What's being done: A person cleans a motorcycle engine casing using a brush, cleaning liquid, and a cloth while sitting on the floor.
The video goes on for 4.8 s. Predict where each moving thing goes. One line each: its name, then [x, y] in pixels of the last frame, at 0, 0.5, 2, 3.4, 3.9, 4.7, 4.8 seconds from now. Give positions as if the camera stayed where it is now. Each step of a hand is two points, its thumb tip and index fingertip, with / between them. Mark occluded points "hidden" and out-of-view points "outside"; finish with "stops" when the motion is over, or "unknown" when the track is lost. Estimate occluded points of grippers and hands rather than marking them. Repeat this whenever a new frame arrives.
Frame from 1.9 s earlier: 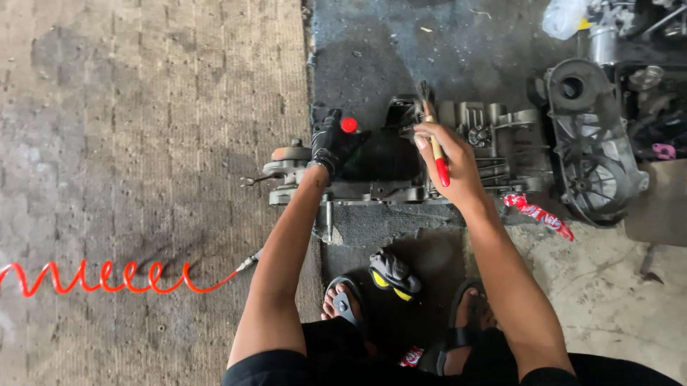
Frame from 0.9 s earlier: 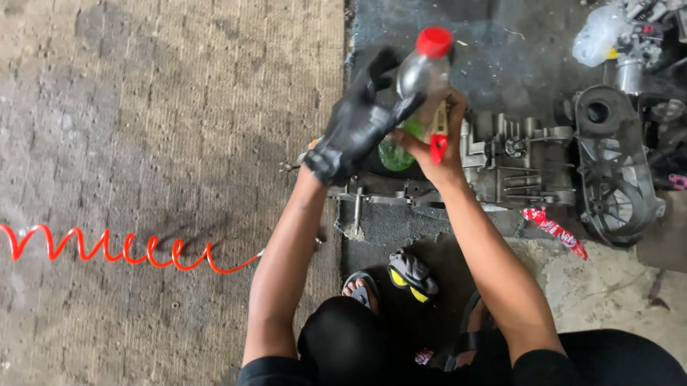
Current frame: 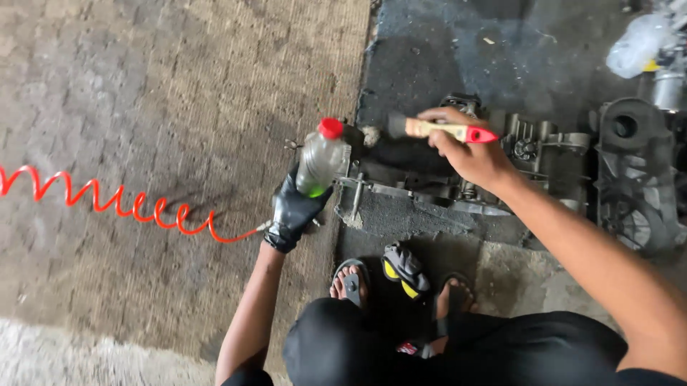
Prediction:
clear plastic bottle with red cap and green liquid: [322, 161] [306, 202] [324, 194] [326, 192] [330, 189] stops
paintbrush with red-tipped wooden handle: [440, 130] [415, 138] [378, 163] [373, 174] [379, 168] stops
left hand: [341, 193]/[310, 161] [326, 225]/[294, 205] [313, 220]/[298, 195] [316, 214]/[300, 192] [319, 210]/[304, 184] [316, 209]/[303, 183] [309, 208]/[303, 180]
right hand: [429, 135]/[422, 119] [410, 135]/[408, 134] [376, 171]/[372, 166] [373, 177]/[370, 173] [378, 172]/[375, 167] stops

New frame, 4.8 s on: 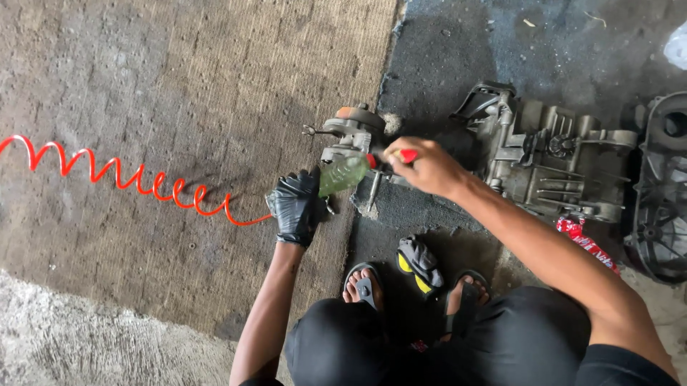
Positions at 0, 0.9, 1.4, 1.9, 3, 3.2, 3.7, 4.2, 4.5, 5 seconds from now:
clear plastic bottle with red cap and green liquid: [345, 175] [334, 186] [335, 185] [338, 183] [343, 182] stops
paintbrush with red-tipped wooden handle: [395, 157] [393, 165] [390, 162] [396, 154] [404, 164] [406, 163] [406, 160] [418, 162] [416, 184] [410, 176]
left hand: [322, 196]/[316, 166] [329, 210]/[314, 185] [329, 214]/[326, 197] [334, 214]/[321, 188] [339, 209]/[322, 183] [339, 209]/[322, 183] [340, 209]/[325, 183] [341, 207]/[325, 183] stops
right hand: [395, 160]/[392, 155] [392, 166]/[391, 162] [389, 166]/[391, 164] [396, 161]/[394, 157] [405, 167]/[403, 162] [407, 166]/[404, 160] [405, 165]/[402, 163] [415, 165]/[411, 163] [416, 184]/[416, 182] [408, 177]/[413, 178]

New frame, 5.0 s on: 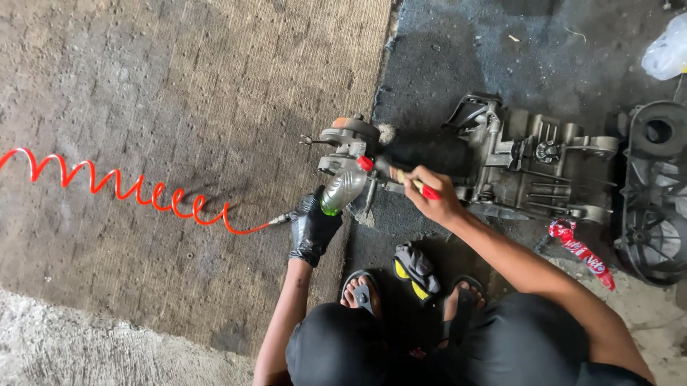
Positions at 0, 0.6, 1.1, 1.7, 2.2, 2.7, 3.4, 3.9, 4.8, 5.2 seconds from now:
paintbrush with red-tipped wooden handle: [408, 180] [411, 177] [412, 175] [413, 170] [414, 178] [419, 175] [415, 171] [395, 157] [396, 140] [393, 140]
right hand: [406, 181]/[410, 183] [407, 179]/[411, 180] [413, 174]/[414, 175] [417, 182]/[406, 171] [415, 186]/[406, 178] [420, 183]/[412, 179] [413, 181]/[404, 173] [397, 164]/[392, 159] [392, 140]/[391, 137] [393, 138]/[392, 138]

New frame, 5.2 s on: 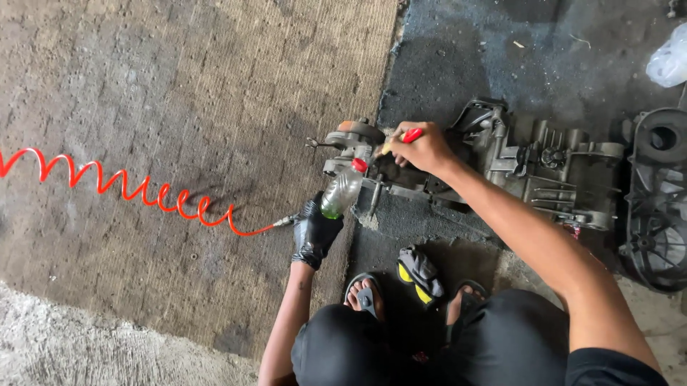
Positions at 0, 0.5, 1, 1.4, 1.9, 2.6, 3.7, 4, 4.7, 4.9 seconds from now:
clear plastic bottle with red cap and green liquid: [342, 190] [344, 188] [343, 186] [341, 188] [344, 189] [345, 188] [315, 190] stops
paintbrush with red-tipped wooden handle: [394, 144] [399, 137] [402, 137] [400, 140] [397, 150] [406, 142] [374, 171] [371, 164] [372, 168] [376, 166]
left hand: [342, 211]/[328, 192] [345, 212]/[329, 191] [344, 210]/[330, 193] [342, 208]/[329, 192] [343, 214]/[330, 197] [345, 215]/[328, 193] [340, 209]/[312, 193] stops
right hand: [394, 141]/[392, 142] [400, 135]/[398, 136] [403, 137]/[400, 138] [399, 135]/[399, 140] [396, 145]/[397, 148] [404, 142]/[405, 147] [375, 178]/[368, 175] [370, 170]/[365, 166] [373, 172]/[368, 170] [375, 169]/[372, 168]

